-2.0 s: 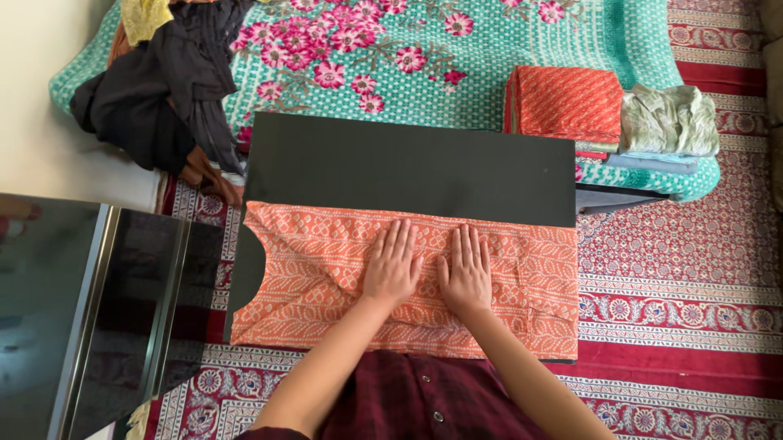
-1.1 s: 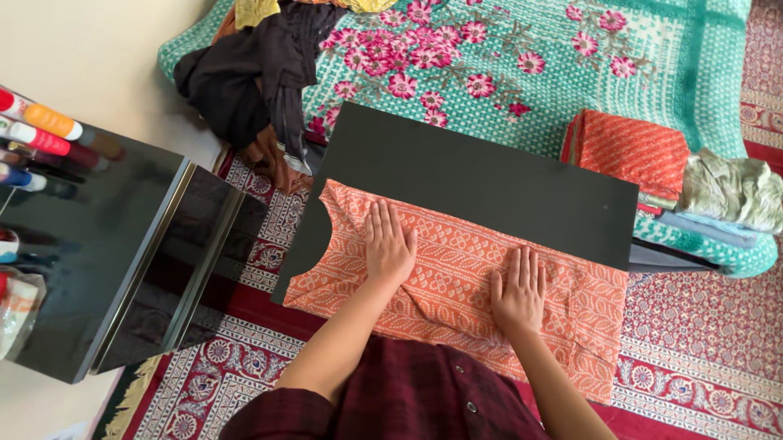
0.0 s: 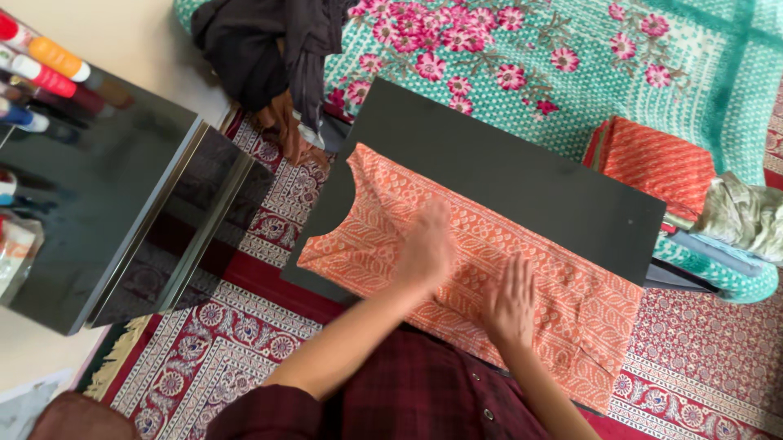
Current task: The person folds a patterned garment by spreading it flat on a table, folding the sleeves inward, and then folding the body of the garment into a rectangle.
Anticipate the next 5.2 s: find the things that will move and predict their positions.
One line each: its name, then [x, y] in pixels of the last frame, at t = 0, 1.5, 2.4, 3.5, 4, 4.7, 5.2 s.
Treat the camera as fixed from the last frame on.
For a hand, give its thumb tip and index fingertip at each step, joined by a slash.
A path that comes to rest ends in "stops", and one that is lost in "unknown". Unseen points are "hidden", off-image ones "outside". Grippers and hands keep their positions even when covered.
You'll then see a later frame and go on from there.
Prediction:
orange garment with white leaf pattern: [471, 271] [471, 271] [471, 271] [478, 274] [489, 275] [491, 279] [477, 269]
left hand: [450, 234]/[438, 200] [349, 250]/[329, 225] [349, 252]/[330, 224] unknown
right hand: [494, 279]/[519, 256] [475, 298]/[489, 268] [485, 302]/[497, 273] [532, 323]/[547, 303] [521, 319]/[531, 297] [519, 324]/[534, 300] [457, 242]/[466, 215]

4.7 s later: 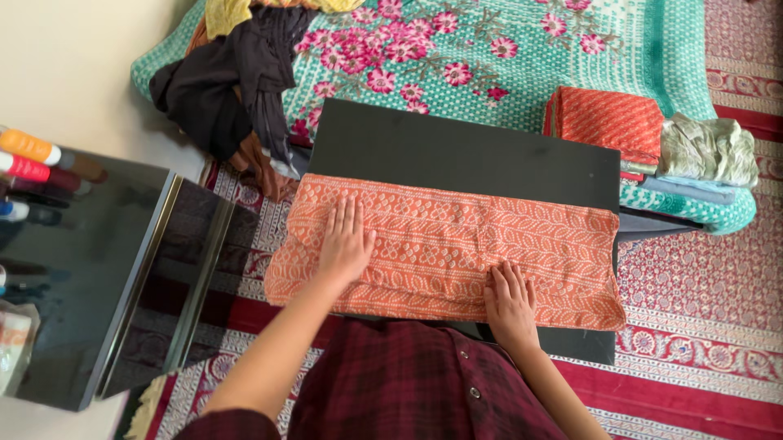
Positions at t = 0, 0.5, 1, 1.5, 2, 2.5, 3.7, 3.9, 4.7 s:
orange garment with white leaf pattern: [450, 253] [430, 252] [422, 250] [423, 250] [419, 255] [442, 254] [435, 248] [430, 242] [432, 238]
left hand: [374, 231]/[357, 200] [412, 231]/[403, 200] [416, 227]/[405, 197] [415, 229]/[404, 199] [413, 231]/[404, 200] [437, 232]/[430, 201] [421, 229]/[440, 242] [438, 240]/[438, 242] [445, 247]/[436, 242]
right hand: [486, 290]/[496, 265] [411, 225]/[415, 198] [592, 217]/[616, 205] [572, 254]/[601, 258] [571, 265]/[575, 267] [640, 268]/[620, 247] [457, 273]/[471, 251] [512, 273]/[522, 255] [537, 221]/[557, 200]

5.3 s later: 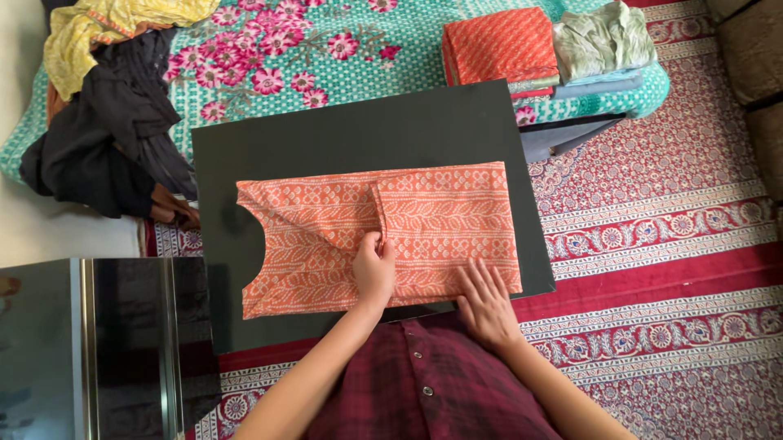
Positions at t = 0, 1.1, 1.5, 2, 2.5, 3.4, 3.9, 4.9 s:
orange garment with white leaf pattern: [379, 237] [395, 242] [393, 243] [389, 243] [379, 246] [382, 251] [395, 257] [397, 246]
left hand: [391, 242]/[383, 240] [429, 255]/[414, 242] [430, 245]/[419, 232] [412, 245]/[391, 245] [387, 240]/[375, 239] [397, 250]/[386, 215] [403, 271]/[394, 236] [370, 260]/[367, 253]
right hand: [460, 297]/[462, 264] [520, 301]/[549, 278] [526, 290]/[540, 278] [536, 283]/[538, 262] [477, 243]/[482, 218] [480, 245]/[491, 215] [513, 257]/[506, 245] [402, 279]/[411, 256]

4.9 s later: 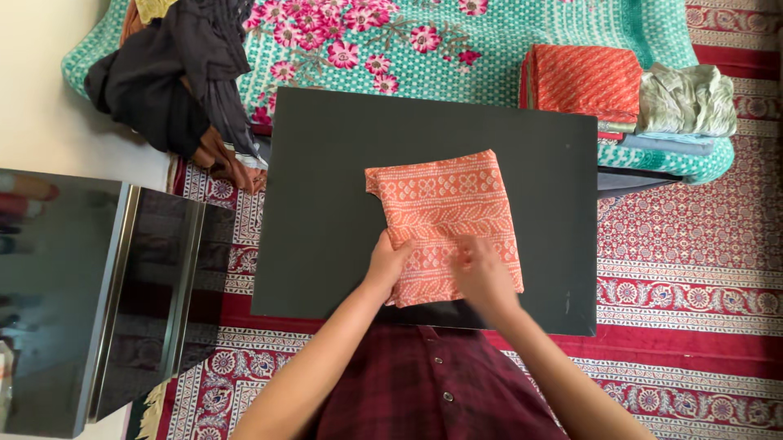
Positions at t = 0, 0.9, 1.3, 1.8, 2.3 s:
orange garment with white leaf pattern: [447, 229] [435, 226] [413, 230] stops
left hand: [415, 237]/[411, 230] [386, 229]/[374, 231] [350, 179]/[343, 170] [342, 189]/[336, 181] [348, 186]/[339, 179]
right hand: [447, 263]/[459, 241] [459, 185]/[469, 159] [475, 255]/[492, 262] [450, 161]/[448, 148] [454, 163]/[459, 163]

